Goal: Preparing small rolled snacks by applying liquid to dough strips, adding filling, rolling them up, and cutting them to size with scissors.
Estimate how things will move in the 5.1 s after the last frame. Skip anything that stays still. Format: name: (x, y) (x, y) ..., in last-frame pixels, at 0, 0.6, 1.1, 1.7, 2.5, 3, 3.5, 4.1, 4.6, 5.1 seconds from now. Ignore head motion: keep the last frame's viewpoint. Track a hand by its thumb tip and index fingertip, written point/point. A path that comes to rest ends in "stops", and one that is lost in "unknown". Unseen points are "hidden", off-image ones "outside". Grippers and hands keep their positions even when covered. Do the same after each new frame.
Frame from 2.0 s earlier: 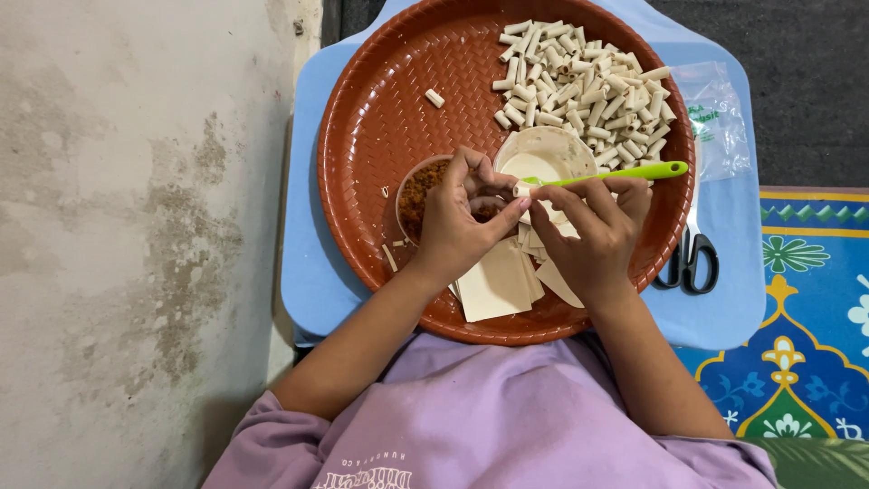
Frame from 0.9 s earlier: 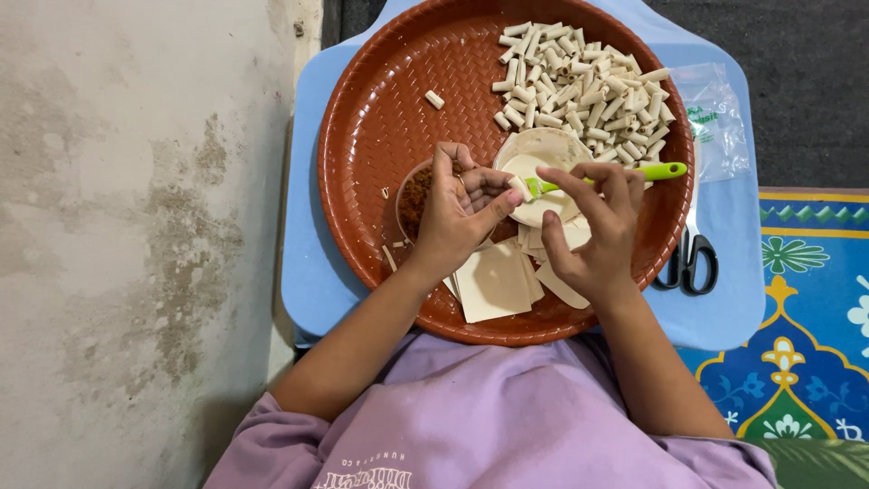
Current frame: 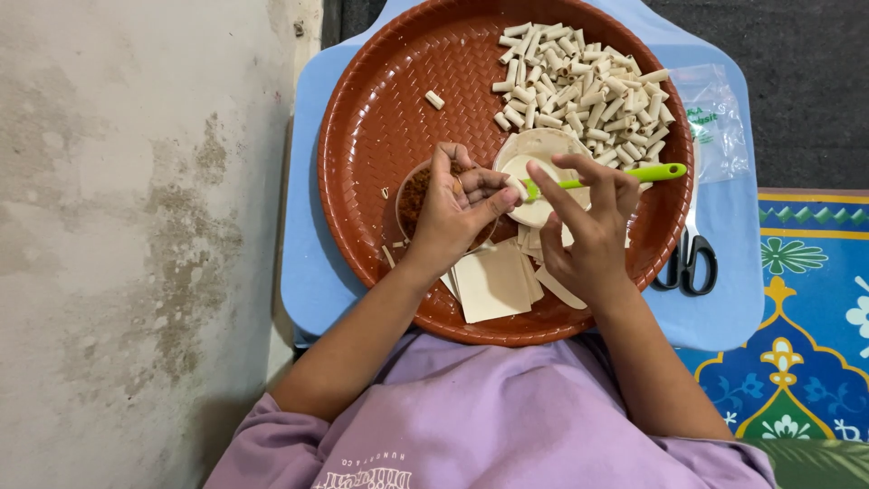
left hand: (509, 190)/(466, 162) (513, 192)/(473, 161) (517, 197)/(476, 165) (507, 190)/(469, 162) (514, 198)/(475, 166) (511, 194)/(474, 164) (507, 193)/(468, 164) (510, 196)/(473, 166) (517, 203)/(481, 171) (514, 200)/(480, 174)
right hand: (559, 212)/(524, 164) (564, 212)/(516, 168) (576, 199)/(510, 178) (599, 209)/(530, 201) (576, 205)/(514, 184) (583, 199)/(517, 186) (599, 202)/(545, 213) (559, 209)/(557, 164) (549, 223)/(548, 162) (569, 228)/(561, 177)

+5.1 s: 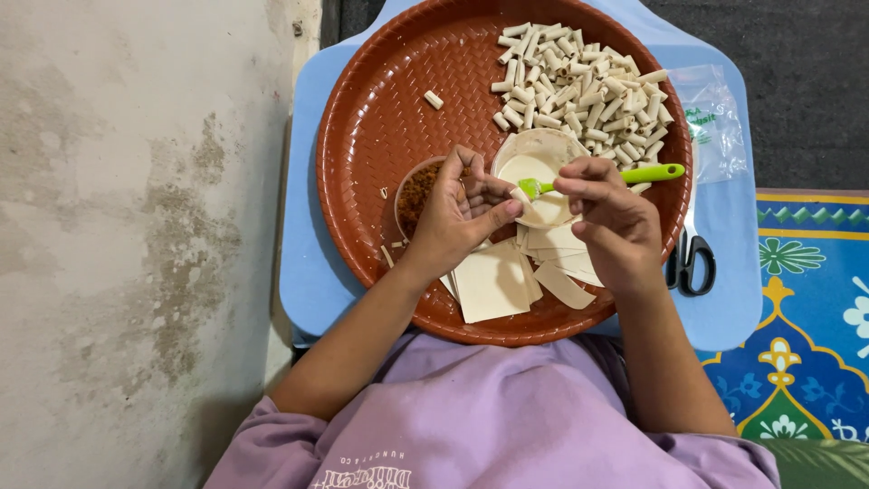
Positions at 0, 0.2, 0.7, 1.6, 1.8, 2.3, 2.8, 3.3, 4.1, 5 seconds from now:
small white dough roll: (520, 200) (520, 199) (518, 199) (520, 198) (519, 201) (518, 199) (525, 206) (691, 130) hidden hidden
left hand: (514, 201)/(480, 175) (512, 200)/(479, 175) (513, 200)/(479, 177) (514, 211)/(479, 185) (515, 203)/(482, 180) (510, 201)/(476, 177) (520, 208)/(489, 180) (521, 220)/(516, 210) (500, 296)/(502, 274) (541, 284)/(540, 269)
right hand: (570, 228)/(561, 178) (596, 211)/(563, 173) (633, 216)/(580, 188) (645, 215)/(613, 192) (604, 226)/(565, 189) (582, 229)/(523, 212) (528, 220)/(561, 187) (686, 140)/(781, 114) (700, 163)/(743, 117) (644, 141)/(666, 83)

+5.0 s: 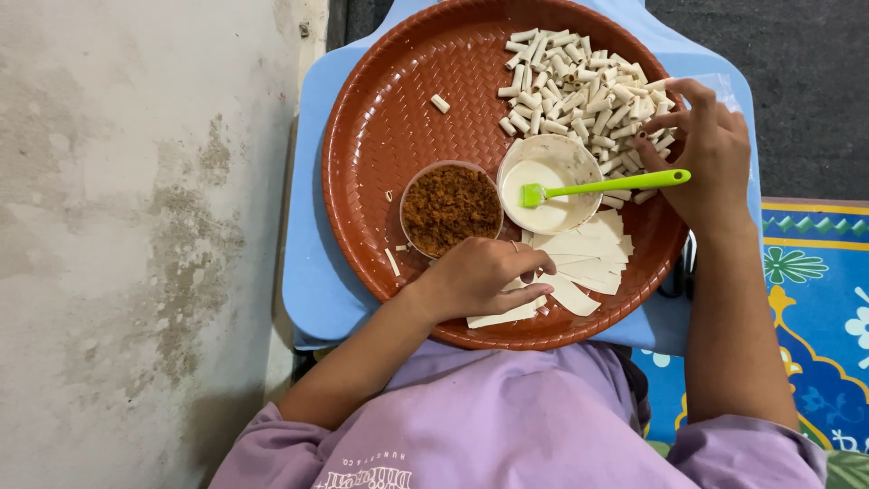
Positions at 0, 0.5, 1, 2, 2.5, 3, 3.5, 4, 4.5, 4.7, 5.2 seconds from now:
black-handled scissors: (683, 265) (683, 265) (683, 265) (713, 238) (756, 215) (814, 246) (713, 285) (694, 280) (675, 283) (704, 287) (687, 282)
small white dough roll: hidden (708, 155) (537, 238) (525, 219) (523, 217) (524, 221) (525, 226) stops
left hand: (543, 286)/(542, 271) (545, 254)/(546, 222) (538, 243)/(540, 228) (519, 228)/(530, 210) (516, 223)/(531, 206) (515, 221)/(532, 212) (513, 232)/(529, 217) (518, 233)/(530, 218) (517, 233)/(530, 220) (519, 234)/(531, 218) (524, 238)/(529, 222)
right hand: (647, 144)/(669, 87) (719, 165)/(825, 123) (578, 247)/(651, 183) (721, 283)/(766, 233) (864, 240)/(837, 211) (819, 274)/(830, 263) (842, 345)/(822, 319) (835, 341)/(805, 305) (795, 348)/(794, 307) (833, 362)/(816, 319) (816, 350)/(796, 304)

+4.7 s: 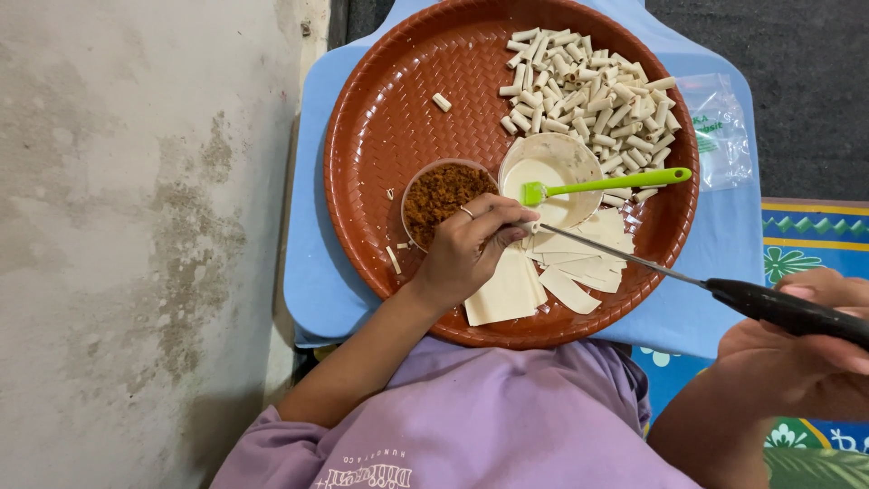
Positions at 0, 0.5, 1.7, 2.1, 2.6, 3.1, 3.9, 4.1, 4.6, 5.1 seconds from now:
black-handled scissors: (707, 285) (691, 280) (724, 231) (695, 251) (690, 248) (692, 257) (694, 256) (705, 257) (730, 241) (781, 198)
small white dough roll: (531, 225) (525, 228) (491, 191) (501, 196) (505, 202) (506, 204) (500, 202) (502, 210) (512, 216) (579, 117)
left hand: (521, 232)/(532, 216) (525, 236)/(531, 220) (480, 194)/(489, 177) (487, 205)/(491, 186) (496, 212)/(498, 189) (501, 217)/(501, 194) (499, 212)/(485, 181) (508, 220)/(484, 195) (519, 226)/(504, 196) (573, 130)/(580, 113)
right hand: (837, 361)/(819, 318) (820, 349)/(799, 303) outside/(838, 247) (849, 297)/(814, 275) (836, 293)/(810, 272) (845, 315)/(828, 285) (846, 311)/(830, 296) (854, 311)/(828, 292) outside/(830, 264) outside/(858, 242)

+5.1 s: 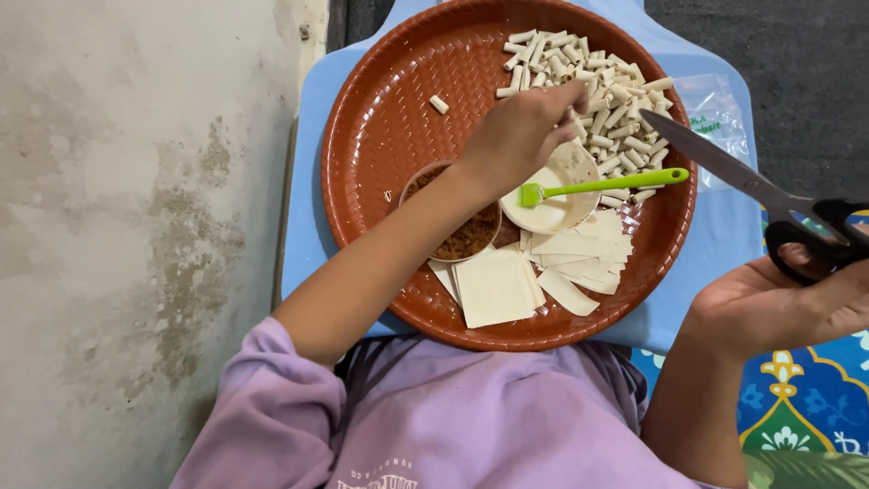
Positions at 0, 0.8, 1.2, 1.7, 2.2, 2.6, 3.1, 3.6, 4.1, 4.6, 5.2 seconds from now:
black-handled scissors: (774, 200) (820, 188) (816, 191) (818, 193) (769, 187) (769, 182) (727, 245) (706, 250) (704, 253) (726, 266) (723, 259)
small white dough roll: hidden hidden hidden (676, 114) (569, 147) (521, 208) (504, 186) (509, 197) (510, 200) (510, 203) (504, 196)
left hand: (569, 132)/(575, 115) (673, 115)/(671, 116) (674, 115)/(674, 121) (665, 126)/(657, 109) (567, 173)/(562, 134) (525, 228)/(525, 199) (499, 196)/(504, 176) (509, 209)/(507, 187) stops
right hand: outside/(851, 244) outside/(866, 262) outside outside outside/(848, 242) outside/(843, 227) (866, 296)/(820, 282) (858, 312)/(838, 289) (855, 317)/(835, 289) (851, 333)/(830, 309) (851, 319)/(824, 300)

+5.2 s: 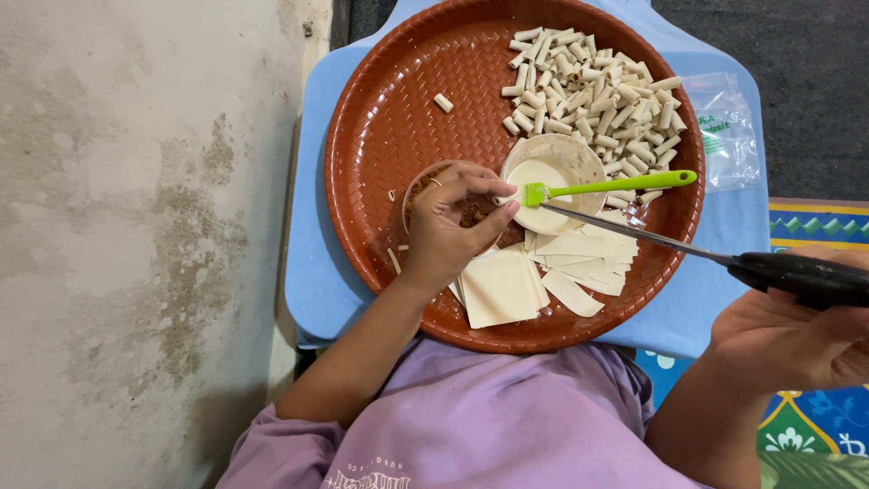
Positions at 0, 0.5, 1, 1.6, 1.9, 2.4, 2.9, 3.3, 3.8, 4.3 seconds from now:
black-handled scissors: (728, 261) (694, 264) (700, 256) (694, 256) (696, 255) (720, 258) (701, 262) (695, 260) (689, 262) (841, 221)
left hand: (513, 210)/(509, 194) (515, 214)/(509, 173) (519, 209)/(514, 176) (521, 213)/(520, 181) (519, 214)/(522, 185) (505, 210)/(498, 181) (497, 209)/(494, 184) (502, 215)/(497, 187) (508, 221)/(504, 194) (619, 150)/(623, 146)
right hand: (857, 322)/(829, 303) (845, 326)/(826, 296) (844, 324)/(827, 290) (837, 320)/(820, 283) (848, 313)/(816, 281) (856, 322)/(843, 304) (853, 331)/(828, 302) (846, 324)/(835, 298) (843, 329)/(815, 291) outside

